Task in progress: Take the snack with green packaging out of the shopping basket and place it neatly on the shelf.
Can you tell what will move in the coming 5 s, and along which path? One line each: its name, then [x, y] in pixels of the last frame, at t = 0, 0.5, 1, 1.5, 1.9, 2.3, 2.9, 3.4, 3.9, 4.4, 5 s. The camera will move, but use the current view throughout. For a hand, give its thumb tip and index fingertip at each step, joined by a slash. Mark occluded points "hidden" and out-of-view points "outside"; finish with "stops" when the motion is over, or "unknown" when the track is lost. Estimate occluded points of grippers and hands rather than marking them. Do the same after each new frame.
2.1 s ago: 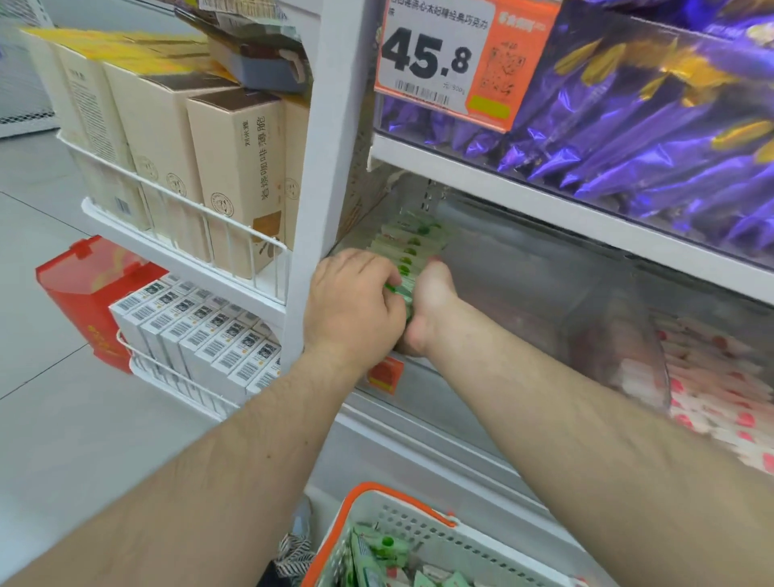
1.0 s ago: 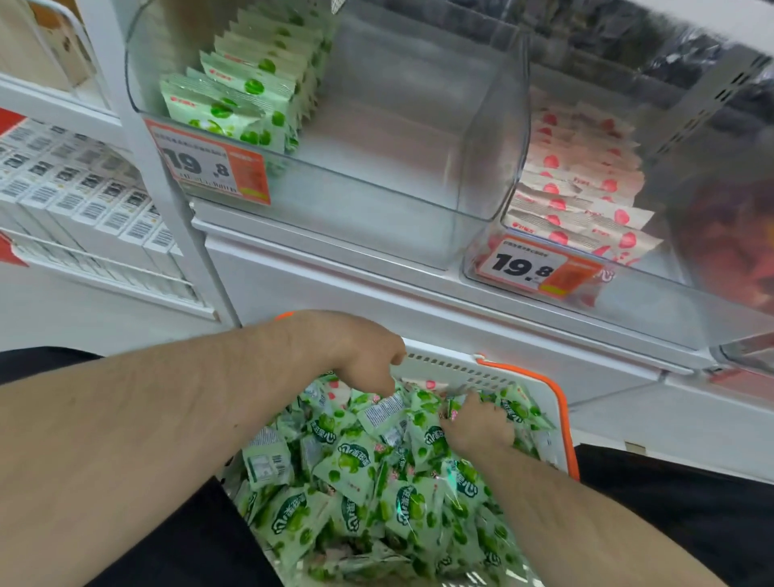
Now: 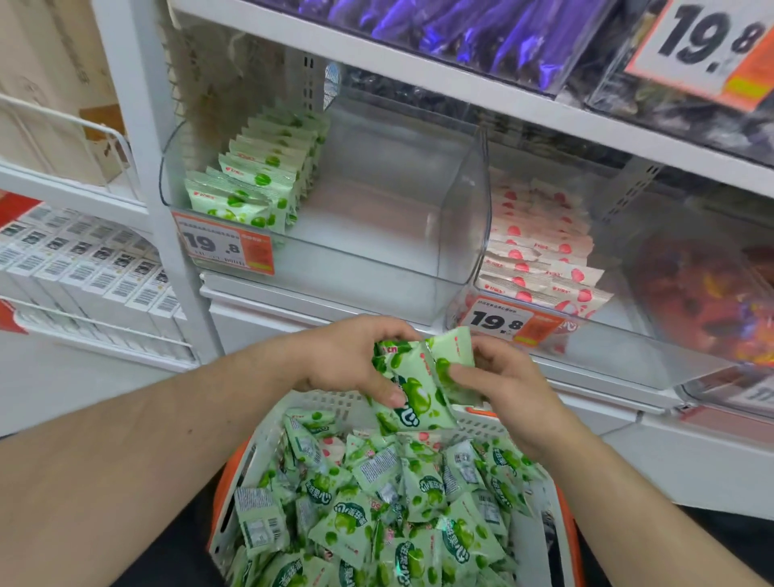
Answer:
bunch of green snack packets: [418, 381] [420, 382] [415, 401] [413, 396] [402, 409] [404, 358] [349, 213] [358, 171] [355, 167] [337, 163] [332, 164]
left hand: [398, 406]/[424, 353] [412, 394]/[421, 357] [443, 430]/[435, 391] [413, 432]/[409, 379] [400, 397]/[398, 362] [439, 349]/[422, 334] [376, 215]/[366, 189] [318, 148]/[287, 140] [296, 201]/[275, 175] [296, 200]/[280, 174] [295, 194]/[277, 168]
right hand: [443, 370]/[439, 358] [436, 352]/[428, 383] [425, 365]/[414, 394] [467, 516]/[470, 516] [425, 413]/[419, 399] [411, 342]/[405, 318] [354, 190]/[343, 210] [346, 189]/[347, 178] [350, 178]/[380, 171] [340, 172]/[339, 169] [329, 157]/[341, 171]

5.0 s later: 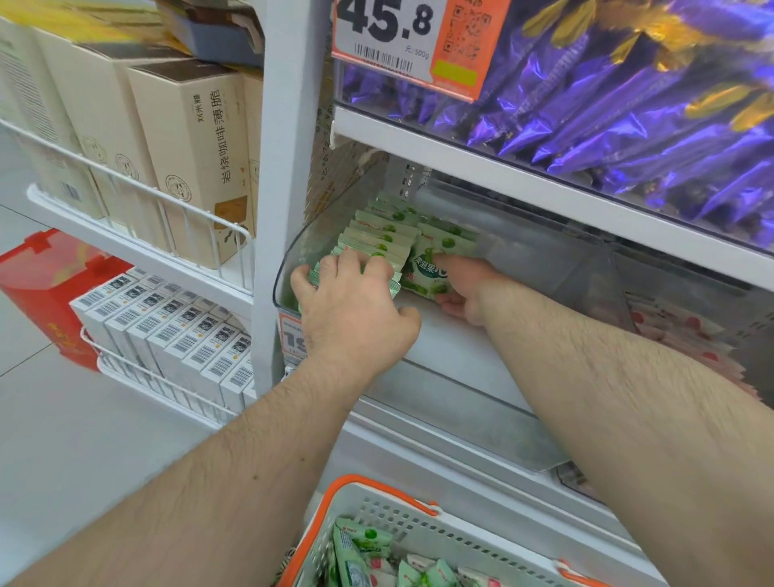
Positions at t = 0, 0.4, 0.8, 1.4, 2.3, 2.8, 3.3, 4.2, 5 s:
bunch of green snack packets: hidden hidden hidden hidden outside [581, 527] [583, 475] [518, 574] [533, 566]
left hand: [404, 301]/[387, 269] [446, 335]/[433, 298] [473, 574]/[478, 547] outside/[469, 544] outside [561, 540]/[551, 491] [571, 494]/[547, 425] outside/[503, 559] [482, 583]/[507, 541]
right hand: [431, 253]/[439, 267] [476, 275]/[469, 278] [507, 529]/[499, 542] outside outside outside/[640, 502] [608, 483]/[624, 453] outside [562, 564]/[566, 584]

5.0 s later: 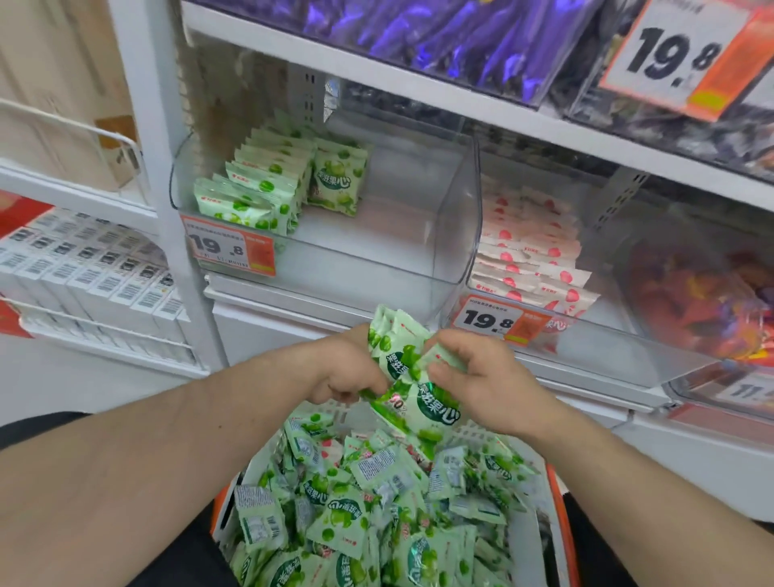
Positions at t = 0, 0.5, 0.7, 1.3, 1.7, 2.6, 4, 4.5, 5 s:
bunch of green snack packets: [409, 373] [390, 315] [372, 267] [363, 187] [345, 190] [323, 199] [319, 206] stops
bunch of green snack packets: hidden hidden hidden hidden hidden hidden hidden [349, 509] [402, 409]
left hand: [378, 396]/[396, 368] [386, 356]/[407, 306] [380, 309]/[392, 253] [373, 150]/[362, 189] [281, 148]/[279, 159] [286, 179]/[287, 169] [372, 423]/[362, 411] [371, 420]/[354, 410] [432, 414]/[410, 423]
right hand: [422, 361]/[424, 371] [372, 269]/[404, 247] [387, 214]/[419, 189] [336, 208]/[337, 183] [331, 207]/[354, 188] [328, 214]/[328, 204] [328, 548]/[354, 480] [362, 530]/[343, 474] [382, 428]/[392, 382]

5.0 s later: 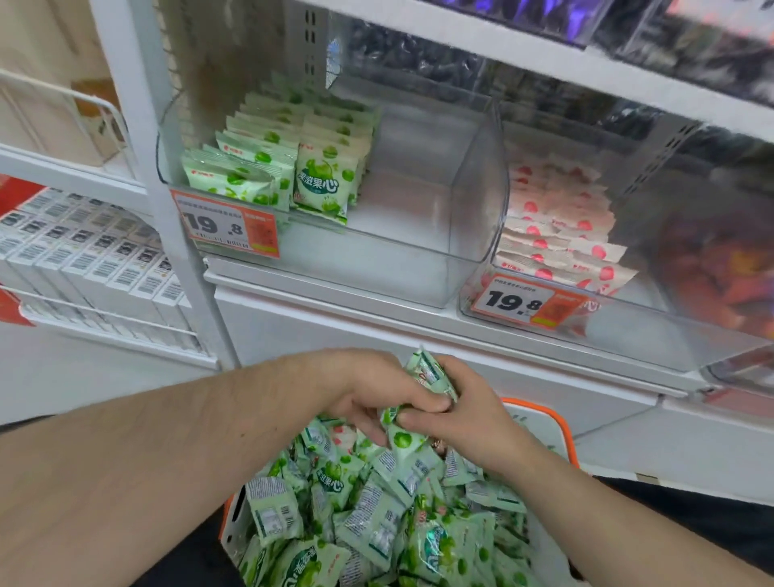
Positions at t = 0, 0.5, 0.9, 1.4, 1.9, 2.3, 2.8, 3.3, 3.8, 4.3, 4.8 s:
bunch of green snack packets: [421, 399] [409, 271] [439, 259] [400, 274] [436, 264] [424, 398] [404, 429] [390, 407] [435, 409] [437, 332] [469, 257]
left hand: [453, 405]/[428, 412] [399, 249]/[402, 256] [444, 304]/[467, 262] [398, 251]/[421, 290] [443, 294]/[458, 259] [442, 407]/[444, 356] [387, 454]/[411, 389] [395, 411]/[431, 385] [434, 360]/[456, 375] [438, 366]/[457, 327] [464, 280]/[455, 245]
right hand: [400, 421]/[409, 370] [485, 319]/[483, 302] [468, 306]/[448, 239] [435, 275]/[425, 218] [458, 249]/[470, 225] [421, 381]/[421, 379] [449, 552]/[476, 521] [458, 505]/[442, 484] [455, 385]/[442, 338] [449, 280]/[471, 251] [495, 230]/[512, 216]

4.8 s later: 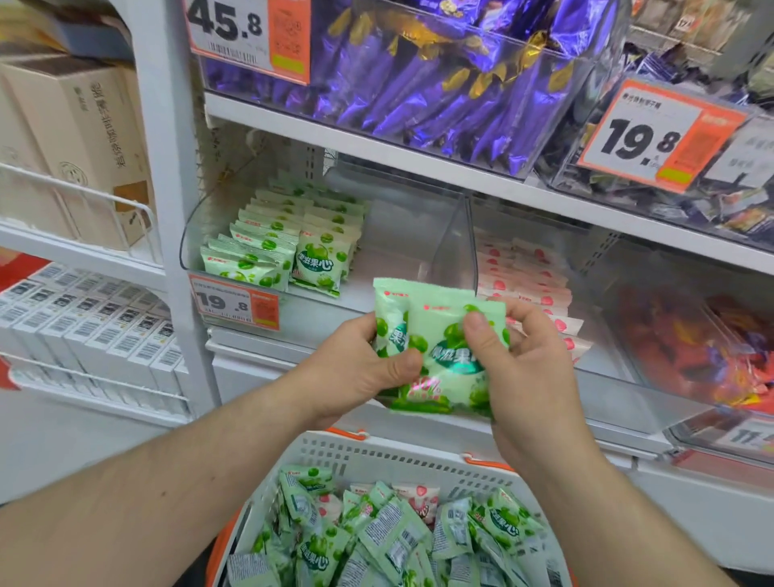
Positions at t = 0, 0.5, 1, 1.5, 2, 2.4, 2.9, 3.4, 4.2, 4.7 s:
bunch of green snack packets: [438, 349] [421, 324] [384, 284] [334, 258] [318, 278] [319, 283] [317, 286] [309, 295] stops
left hand: [434, 367]/[432, 327] [420, 371]/[422, 304] [368, 311]/[378, 243] [292, 215]/[260, 181] [307, 277]/[309, 241] [294, 280]/[309, 244] [287, 269]/[310, 259] [342, 297]/[340, 292] [364, 500]/[358, 485] [383, 513]/[383, 446]
right hand: [460, 322]/[476, 307] [413, 288]/[428, 292] [366, 304]/[354, 266] [328, 262]/[325, 247] [300, 304]/[364, 220] [301, 307]/[301, 279] [314, 317]/[320, 307] [355, 293]/[365, 284] outside/[369, 542] [401, 500]/[390, 480]

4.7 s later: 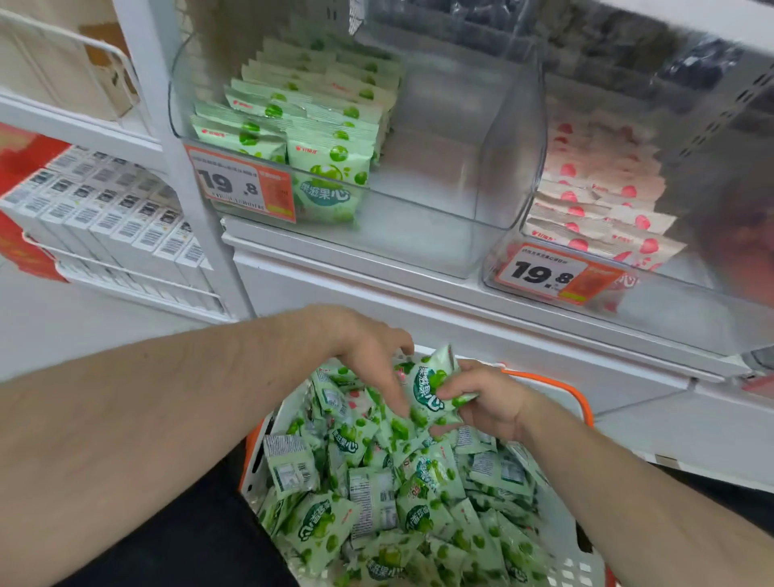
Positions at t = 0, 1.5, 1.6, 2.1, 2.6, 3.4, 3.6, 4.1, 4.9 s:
bunch of green snack packets: [429, 387] [451, 369] [450, 365] [433, 325] [448, 326] [342, 162] [326, 171] [187, 89] [256, 112]
green snack packet: hidden hidden hidden [491, 391] [465, 332] [352, 161] [334, 162] [377, 113] [347, 143]
left hand: [410, 413]/[412, 349] [437, 413]/[444, 354] [439, 408]/[441, 338] [432, 358]/[435, 317] [445, 299]/[478, 298] [350, 73]/[378, 106] [338, 211]/[355, 126] [216, 102]/[190, 42] [270, 140]/[236, 13]
right hand: [429, 401]/[418, 382] [471, 399]/[500, 424] [475, 452]/[503, 454] [501, 384]/[502, 360] [464, 299]/[466, 299] [352, 124]/[385, 134] [336, 20]/[340, 109] [386, 99]/[394, 50] [345, 137]/[335, 135]

